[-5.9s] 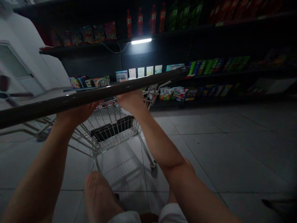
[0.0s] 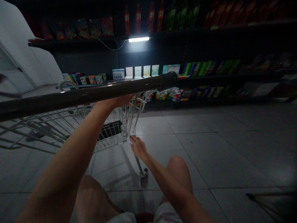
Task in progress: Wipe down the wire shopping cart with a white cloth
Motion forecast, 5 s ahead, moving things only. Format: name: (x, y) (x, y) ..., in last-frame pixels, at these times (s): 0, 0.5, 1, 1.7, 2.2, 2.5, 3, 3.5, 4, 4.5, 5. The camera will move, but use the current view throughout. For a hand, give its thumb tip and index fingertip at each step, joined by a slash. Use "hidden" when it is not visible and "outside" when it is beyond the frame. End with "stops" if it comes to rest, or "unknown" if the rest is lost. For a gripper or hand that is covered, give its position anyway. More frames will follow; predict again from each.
wire shopping cart: hidden (97, 123) (91, 125) (98, 119) (93, 120) (90, 120) (88, 124) (91, 124) (93, 123) (94, 123) (96, 122)
white cloth: (131, 139) (132, 136) (131, 140) (135, 131) (118, 114) (124, 117) (88, 92) (102, 107) (93, 115) (93, 117) (98, 118)
right hand: (133, 144)/(129, 138) (135, 122)/(134, 123) (133, 130)/(132, 131) (138, 126)/(134, 122) (113, 126)/(107, 124) (133, 110)/(127, 100) (81, 118)/(84, 101) (106, 109)/(102, 105) (82, 116)/(79, 119) (90, 115)/(90, 116) (95, 114)/(95, 116)

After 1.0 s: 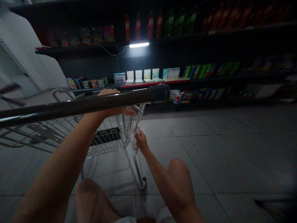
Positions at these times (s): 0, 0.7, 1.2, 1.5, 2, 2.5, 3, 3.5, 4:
wire shopping cart: (95, 127) (102, 122) (98, 123) (96, 123) (93, 127) (96, 126) (98, 126) (98, 125) (101, 124)
white cloth: (133, 142) (137, 133) (121, 117) (127, 120) (94, 98) (106, 110) (97, 118) (97, 120) (102, 121)
left hand: (134, 112)/(124, 103) (138, 129)/(133, 105) unknown
right hand: (135, 133)/(133, 133) (140, 128)/(135, 124) (116, 129)/(111, 127) (134, 113)/(129, 104) (88, 121)/(91, 105) (109, 112)/(106, 109) (87, 119)/(85, 121) (95, 118)/(94, 119) (99, 117)/(99, 119)

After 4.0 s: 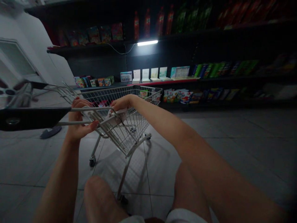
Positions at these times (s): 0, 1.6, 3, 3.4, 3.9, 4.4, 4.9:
wire shopping cart: (115, 121) (124, 121) (125, 121) (125, 123) (122, 124) (119, 126) (121, 128)
white cloth: (114, 118) (103, 106) (122, 131) (121, 120) (115, 114) (119, 120) (123, 126)
left hand: (99, 120)/(91, 113) (62, 135)/(59, 133) (109, 113)/(102, 118) (111, 125)/(100, 120) (108, 125)/(101, 118) (105, 128)/(96, 124) (99, 131)/(89, 128)
right hand: (111, 114)/(111, 116) (101, 105)/(102, 103) (124, 136)/(119, 135) (127, 124)/(120, 121) (107, 116)/(106, 119) unknown

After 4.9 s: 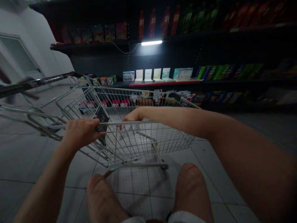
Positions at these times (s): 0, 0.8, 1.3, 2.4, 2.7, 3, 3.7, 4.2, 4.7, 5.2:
wire shopping cart: (128, 130) (129, 131) (130, 130) (133, 128) (133, 127) (134, 126) (128, 128) (127, 128) stops
white cloth: (129, 128) (138, 121) (110, 122) (154, 121) (178, 122) (193, 121) (146, 139) (146, 138) (149, 132) (174, 134)
left hand: (105, 133)/(94, 129) (101, 133)/(91, 129) (100, 133)/(90, 129) (137, 132)/(129, 120) (141, 131)/(130, 125) (141, 131)/(129, 125) (127, 130)/(115, 125) (123, 130)/(112, 125) stops
right hand: (124, 130)/(123, 130) (132, 128)/(130, 128) (112, 123)/(105, 119) (158, 127)/(154, 124) (180, 127)/(177, 125) (195, 126)/(193, 123) (150, 146)/(148, 146) (149, 145)/(147, 147) (154, 139)/(150, 139) (175, 139)/(173, 139)

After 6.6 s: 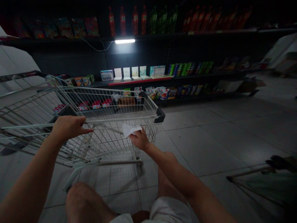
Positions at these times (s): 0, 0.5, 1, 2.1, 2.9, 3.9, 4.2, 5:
wire shopping cart: (97, 126) (97, 126) (97, 126) (97, 126) (85, 125) (80, 124) (79, 125) (85, 123)
white cloth: (130, 130) (133, 128) (145, 134) (149, 133) (146, 136) (128, 133) (126, 133) (136, 131)
left hand: (92, 130)/(79, 127) (92, 130)/(79, 127) (96, 129)/(85, 123) (149, 117)/(141, 117) (136, 127)/(127, 127) (126, 145)/(116, 140) (125, 149)/(114, 143) (121, 150)/(109, 149)
right hand: (130, 135)/(126, 135) (135, 136)/(131, 136) (147, 138)/(144, 139) (148, 140)/(145, 135) (147, 142)/(146, 137) (123, 140)/(123, 142) (127, 137)/(120, 139) (134, 138)/(133, 131)

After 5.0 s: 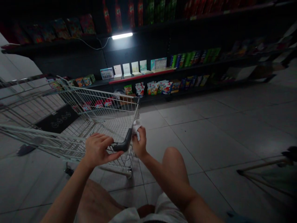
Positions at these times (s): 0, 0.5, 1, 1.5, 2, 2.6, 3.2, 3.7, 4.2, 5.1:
wire shopping cart: (84, 124) (84, 126) (82, 127) (86, 123) (91, 120) (98, 119) (101, 117) (101, 117) (99, 117) (97, 120)
white cloth: (136, 128) (131, 117) (127, 115) (131, 112) (127, 126) (128, 137) (117, 147) (145, 131) (140, 138) (131, 150)
left hand: (120, 149)/(109, 148) (96, 168)/(87, 165) (118, 144)/(112, 146) (114, 142)/(109, 145) (101, 146)/(93, 148) (98, 145)/(91, 147) (101, 142)/(94, 144) (108, 137)/(98, 141) (113, 133)/(109, 136) (113, 135)/(109, 136)
right hand: (134, 135)/(133, 129) (130, 126)/(126, 121) (128, 118)/(123, 116) (131, 118)/(128, 113) (126, 130)/(125, 128) (130, 139)/(128, 141) (117, 153)/(116, 152) (146, 133)/(145, 130) unknown

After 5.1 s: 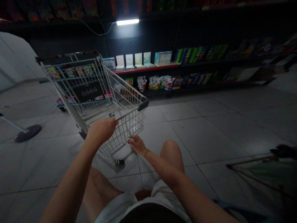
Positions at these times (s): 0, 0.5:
white cloth: (131, 141) (149, 126)
right hand: (132, 143)/(129, 143) (148, 129)/(148, 127)

